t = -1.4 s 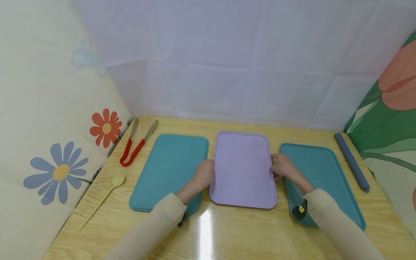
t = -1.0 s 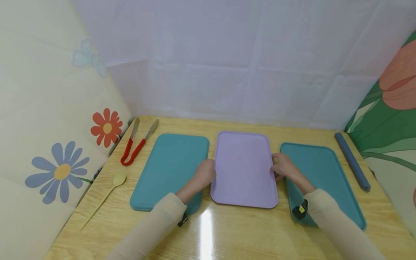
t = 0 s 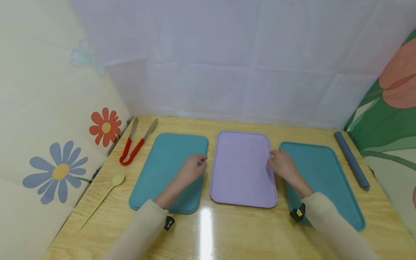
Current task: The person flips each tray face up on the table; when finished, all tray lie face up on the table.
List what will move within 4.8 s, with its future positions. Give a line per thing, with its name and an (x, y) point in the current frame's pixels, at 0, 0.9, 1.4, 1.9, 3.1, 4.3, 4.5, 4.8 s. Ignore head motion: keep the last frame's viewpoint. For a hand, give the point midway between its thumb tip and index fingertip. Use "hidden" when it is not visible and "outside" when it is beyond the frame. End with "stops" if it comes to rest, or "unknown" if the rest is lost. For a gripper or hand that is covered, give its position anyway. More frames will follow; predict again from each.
left hand: (193, 160) (150, 161) stops
right hand: (255, 156) (215, 153) (194, 155) (183, 158) (180, 165) (188, 159) (187, 159) (186, 151)

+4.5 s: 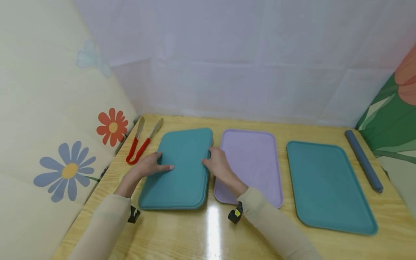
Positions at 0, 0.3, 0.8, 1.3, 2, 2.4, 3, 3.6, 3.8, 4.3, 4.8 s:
teal plastic tray: (178, 168) (178, 168) (176, 169) (178, 168) (181, 166) (182, 165) (183, 162) (182, 161) (182, 160) (179, 158) (172, 151)
left hand: (155, 159) (154, 158) (155, 159) (155, 171) (156, 192) (155, 193) (165, 193) (175, 192) (174, 190) (163, 188) (151, 180)
right hand: (192, 158) (191, 151) (190, 147) (192, 146) (193, 142) (193, 140) (193, 136) (191, 135) (190, 135) (190, 131) (187, 153)

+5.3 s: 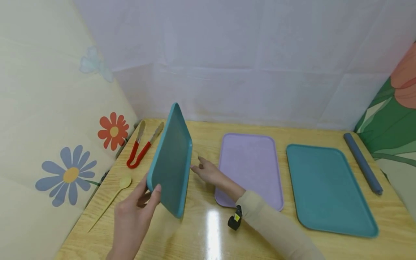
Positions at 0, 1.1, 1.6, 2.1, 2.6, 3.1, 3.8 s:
teal plastic tray: (172, 162) (170, 168) (171, 172) (171, 174) (171, 172) (173, 170) (176, 168)
left hand: (144, 177) (132, 174) (128, 162) (131, 163) (131, 163) (136, 165) (136, 164)
right hand: (182, 160) (187, 168) (190, 169) (192, 167) (192, 165) stops

